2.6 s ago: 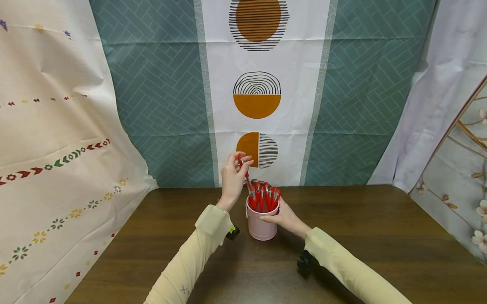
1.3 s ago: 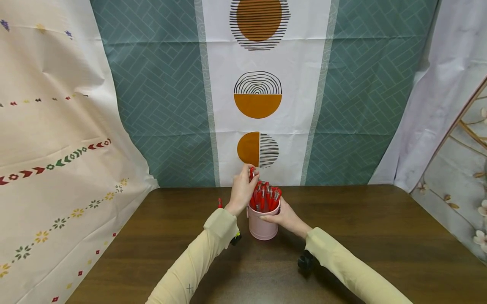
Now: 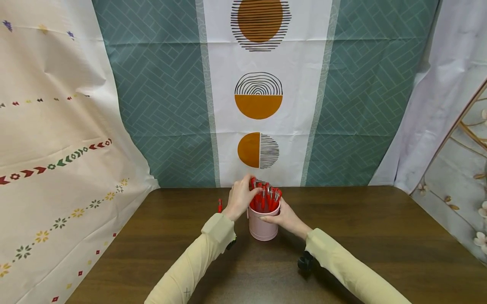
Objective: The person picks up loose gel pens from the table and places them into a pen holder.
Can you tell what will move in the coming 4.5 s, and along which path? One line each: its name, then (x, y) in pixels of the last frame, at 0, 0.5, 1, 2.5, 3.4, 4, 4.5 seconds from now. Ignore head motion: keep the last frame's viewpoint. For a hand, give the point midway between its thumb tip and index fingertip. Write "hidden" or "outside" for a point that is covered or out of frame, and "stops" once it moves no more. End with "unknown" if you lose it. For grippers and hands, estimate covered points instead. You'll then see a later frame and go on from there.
red gel pen: (220, 209) (220, 209) (220, 209) (220, 209) (220, 209) (221, 223) (211, 221)
left hand: (256, 185) (257, 187) (258, 185) (219, 187) (216, 201) (212, 205) (216, 206)

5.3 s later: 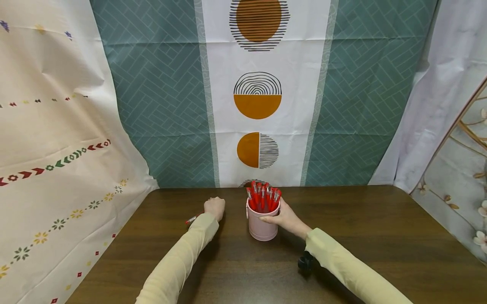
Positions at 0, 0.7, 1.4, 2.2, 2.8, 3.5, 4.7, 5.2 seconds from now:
red gel pen: (193, 220) (189, 214) (182, 217) (216, 181) (225, 172) (233, 164) (250, 159) (255, 157)
left hand: (217, 208) (209, 202) (207, 198) (211, 186) (219, 177) (230, 167) (250, 158) (256, 157)

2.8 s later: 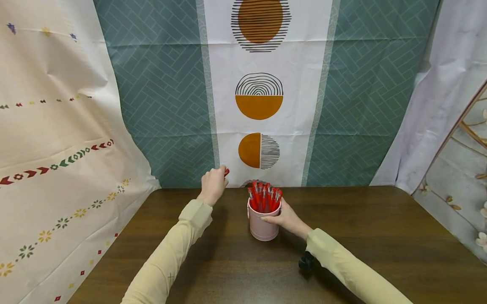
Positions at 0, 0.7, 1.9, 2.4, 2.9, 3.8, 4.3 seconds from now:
red gel pen: (226, 172) (235, 164) (251, 159) (256, 158) (257, 158) (260, 165) (265, 179)
left hand: (221, 177) (231, 167) (252, 158) (257, 157) (259, 159) (263, 164) (265, 171)

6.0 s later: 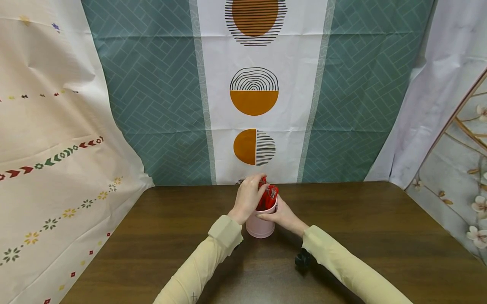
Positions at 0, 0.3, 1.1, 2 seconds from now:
left hand: (265, 181) (265, 180) (264, 185) (255, 181)

